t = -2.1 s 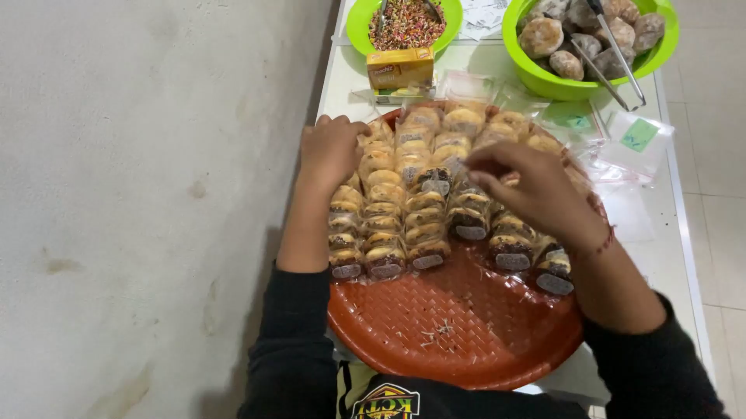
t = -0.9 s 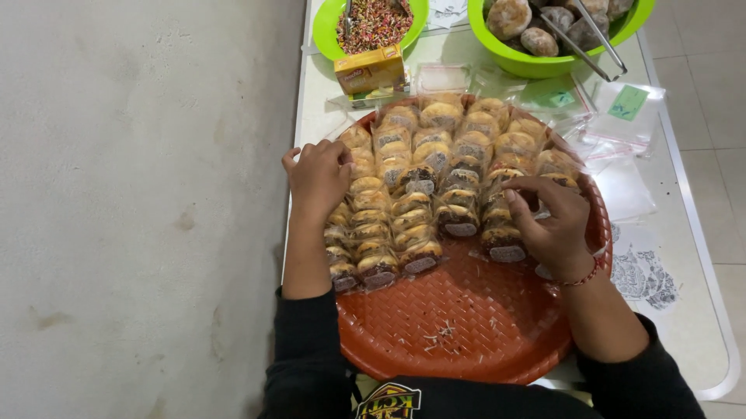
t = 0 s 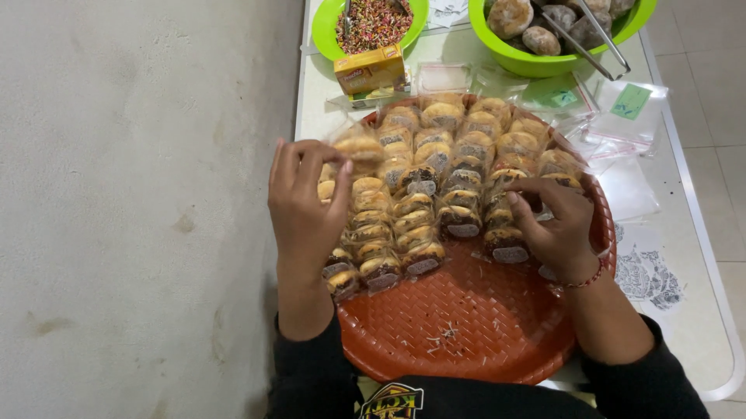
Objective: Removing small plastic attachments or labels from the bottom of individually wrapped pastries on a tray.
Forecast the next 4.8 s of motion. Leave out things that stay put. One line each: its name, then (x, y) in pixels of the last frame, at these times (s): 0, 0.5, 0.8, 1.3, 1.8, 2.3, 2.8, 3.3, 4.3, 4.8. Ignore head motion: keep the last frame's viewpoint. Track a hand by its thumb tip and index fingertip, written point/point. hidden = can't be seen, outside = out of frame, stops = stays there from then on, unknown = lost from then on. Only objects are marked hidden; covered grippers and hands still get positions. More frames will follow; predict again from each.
wrapped golden pastry with dark specks: (358, 149) (477, 224) (489, 197) (485, 196) (456, 192) (443, 183) (443, 184) (453, 198) (466, 207) (466, 205)
small black-and-white printed label: hidden hidden hidden hidden hidden hidden hidden (653, 181) (513, 180) (493, 198)
left hand: (344, 164)/(343, 164) (461, 223)/(463, 213) (485, 218)/(442, 160) (482, 213)/(470, 191) (462, 204)/(451, 176) (446, 196)/(429, 176) (447, 196)/(430, 177) (456, 216)/(452, 183) (455, 218)/(461, 183) (453, 218)/(458, 180)
right hand: (511, 187)/(507, 181) (470, 265)/(482, 227) (487, 213)/(504, 202) (489, 203)/(501, 191) (558, 182)/(570, 177) (610, 232)/(620, 212) (615, 233)/(613, 229) (647, 180)/(665, 168) (533, 179)/(545, 170) (511, 191)/(514, 180)

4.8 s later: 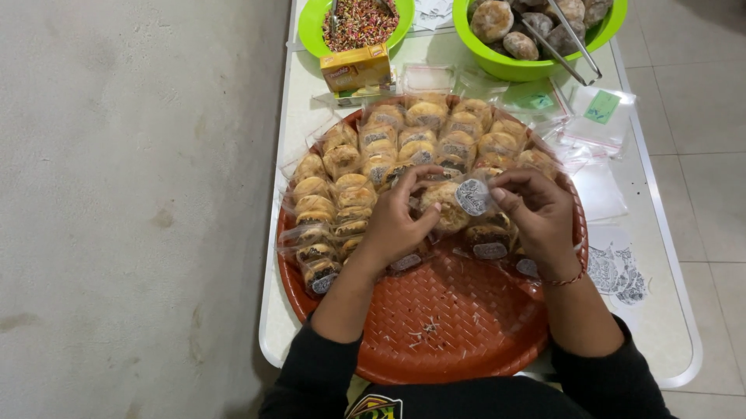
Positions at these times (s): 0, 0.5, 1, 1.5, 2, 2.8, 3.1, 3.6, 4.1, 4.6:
wrapped golden pastry with dark specks: (446, 204) (446, 200) (446, 200) (443, 201) (439, 198) (377, 124) (328, 146) (333, 168) (339, 173) (339, 173)
small black-and-white printed label: (472, 197) (462, 198) (456, 206) (451, 209) (448, 205) (384, 135) (332, 149) hidden hidden hidden
left hand: (434, 215)/(439, 178) (433, 206)/(435, 173) (436, 206)/(437, 172) (437, 207)/(437, 173) (435, 202)/(435, 171) (502, 284)/(503, 282) (505, 285)/(498, 284) (505, 275)/(502, 273) (504, 267)/(499, 264) (506, 274)/(498, 272)
right hand: (489, 189)/(492, 179) (506, 185)/(478, 181) (499, 193)/(473, 191) (495, 198)/(469, 197) (480, 208)/(489, 164) (404, 129)/(405, 128) (342, 142)/(336, 129) (341, 160)/(340, 156) (344, 157)/(344, 152) (431, 177)/(437, 171)

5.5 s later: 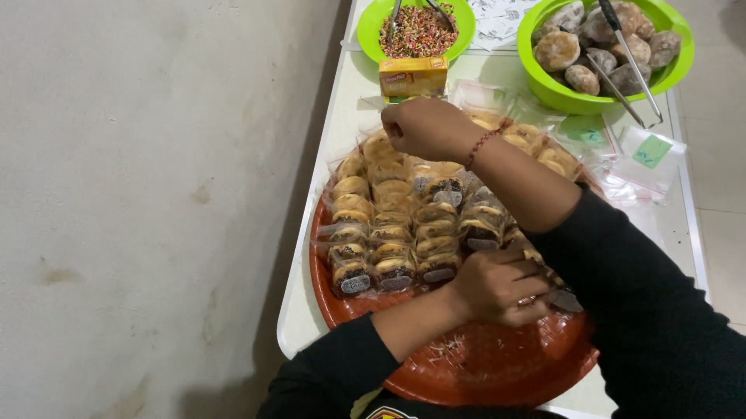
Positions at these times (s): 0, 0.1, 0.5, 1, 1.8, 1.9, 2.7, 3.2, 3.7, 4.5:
wrapped golden ring pastry: (380, 148) (382, 146) (525, 179) (518, 221) (498, 219) (499, 219) (501, 233) (506, 242) (506, 250) (514, 247)
small black-and-white printed label: hidden hidden hidden hidden hidden (634, 277) (571, 213) (543, 234) (524, 251) (525, 250)
left hand: (552, 290)/(544, 290) (550, 290)/(541, 291) (518, 251)/(486, 218) (495, 221)/(471, 183) (476, 213)/(450, 177) (477, 212)/(451, 176) (481, 238)/(480, 184) (484, 249)/(513, 192) (490, 256)/(520, 204) (495, 253)/(517, 201)
right hand: (397, 138)/(400, 138) (402, 135)/(405, 134) (552, 179)/(554, 176) (657, 247)/(661, 242) (616, 281)/(636, 288) (637, 278)/(644, 284) (566, 230)/(584, 213) (553, 239)/(552, 214) (538, 263)/(535, 251) (610, 266)/(542, 237)

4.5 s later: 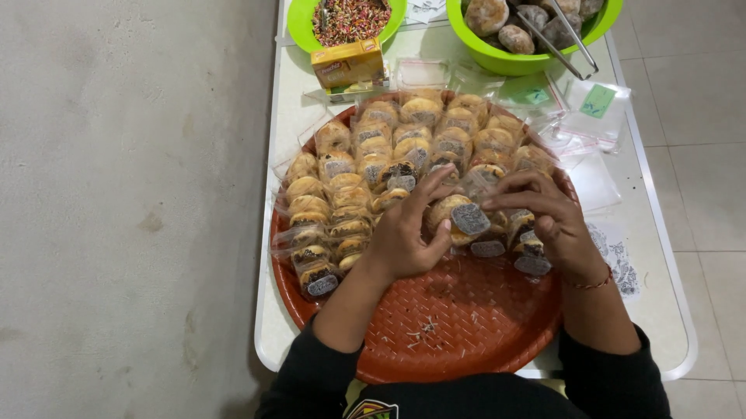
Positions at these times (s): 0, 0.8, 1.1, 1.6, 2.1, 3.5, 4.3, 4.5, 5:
wrapped golden ring pastry: (453, 219) (452, 218) (464, 215) (462, 167) (329, 117) (338, 151) stops
wrapped pale crumbly pastry: (333, 139) (333, 139) (333, 139) (333, 139) (333, 139) (332, 132) (422, 201) (459, 204) (471, 215)
small black-and-white printed label: (470, 219) (460, 223) (468, 228) (464, 176) (333, 122) hidden hidden hidden hidden
left hand: (443, 226)/(451, 172) (448, 222)/(451, 170) (459, 227)/(459, 180) (307, 145)/(321, 112) (302, 186)/(333, 185) (292, 167)/(316, 148) (435, 229)/(397, 156) (467, 214)/(463, 178) (473, 234)/(473, 197)
right hand: (547, 221)/(487, 203) (511, 257)/(492, 180) (480, 235)/(485, 169) (482, 181)/(478, 137) (342, 119)/(342, 108) (341, 124)/(336, 116) (451, 189)/(456, 183) (551, 205)/(558, 168) (582, 259)/(589, 234)

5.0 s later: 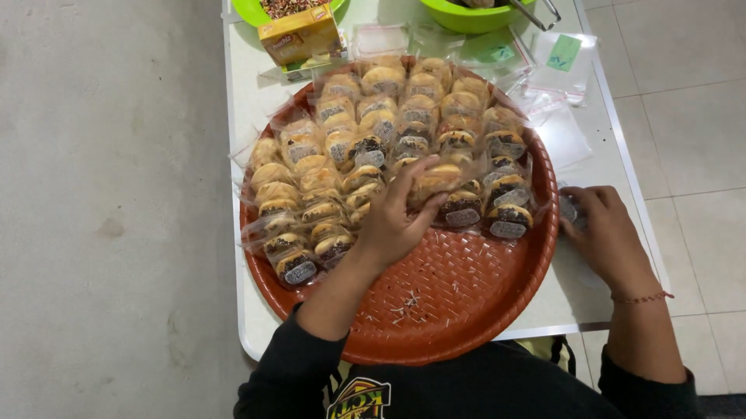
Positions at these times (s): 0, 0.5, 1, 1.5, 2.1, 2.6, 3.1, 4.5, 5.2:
wrapped pale crumbly pastry: (437, 184) (421, 181) (416, 180) (414, 169) (405, 160) (408, 162) (406, 169) (416, 175) (419, 177)
small black-and-white printed label: (568, 207) (584, 189) (574, 126) (481, 144) (455, 144) (458, 156) (453, 168) (431, 181) (431, 184)
left hand: (442, 203)/(437, 164) (434, 200)/(423, 155) (430, 200)/(411, 166) (419, 182)/(380, 126) (402, 156)/(390, 131) (383, 165)/(392, 140) (382, 174)/(397, 135) (397, 175)/(413, 137) (398, 180)/(411, 143)
right hand: (555, 218)/(562, 191) (595, 194)/(591, 199) (566, 136)/(578, 124) (485, 139)/(480, 139) (464, 149)/(473, 129) (474, 148)/(475, 142) (471, 163)/(466, 154) (444, 188)/(449, 159) (459, 169)/(465, 160)

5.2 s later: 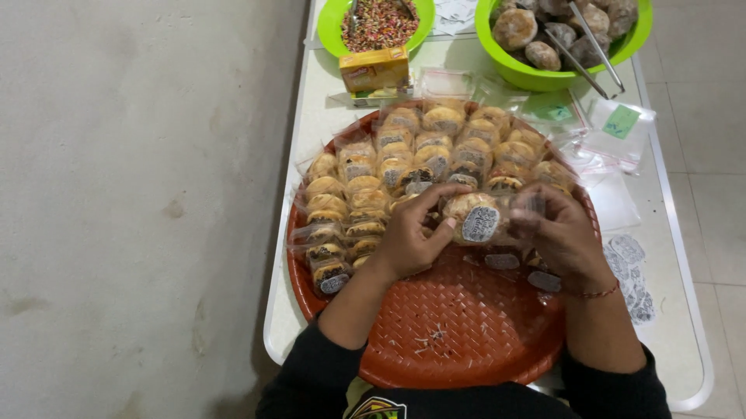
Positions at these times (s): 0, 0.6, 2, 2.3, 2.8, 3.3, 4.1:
wrapped pale crumbly pastry: (471, 216) (487, 214) (368, 132) stops
small black-and-white printed label: (479, 225) (490, 221) hidden (364, 136) stops
left hand: (453, 216)/(471, 186) (440, 211)/(444, 168) (333, 157)/(321, 129) (335, 176)/(319, 154) (325, 168)/(328, 159) (325, 194)/(296, 138) (318, 185)/(306, 175)
right hand: (508, 216)/(514, 208) (503, 236)/(502, 197) (377, 126)/(363, 106) (409, 123)/(396, 95) (494, 207)/(480, 184) (511, 244)/(495, 225) (467, 260)/(457, 250)

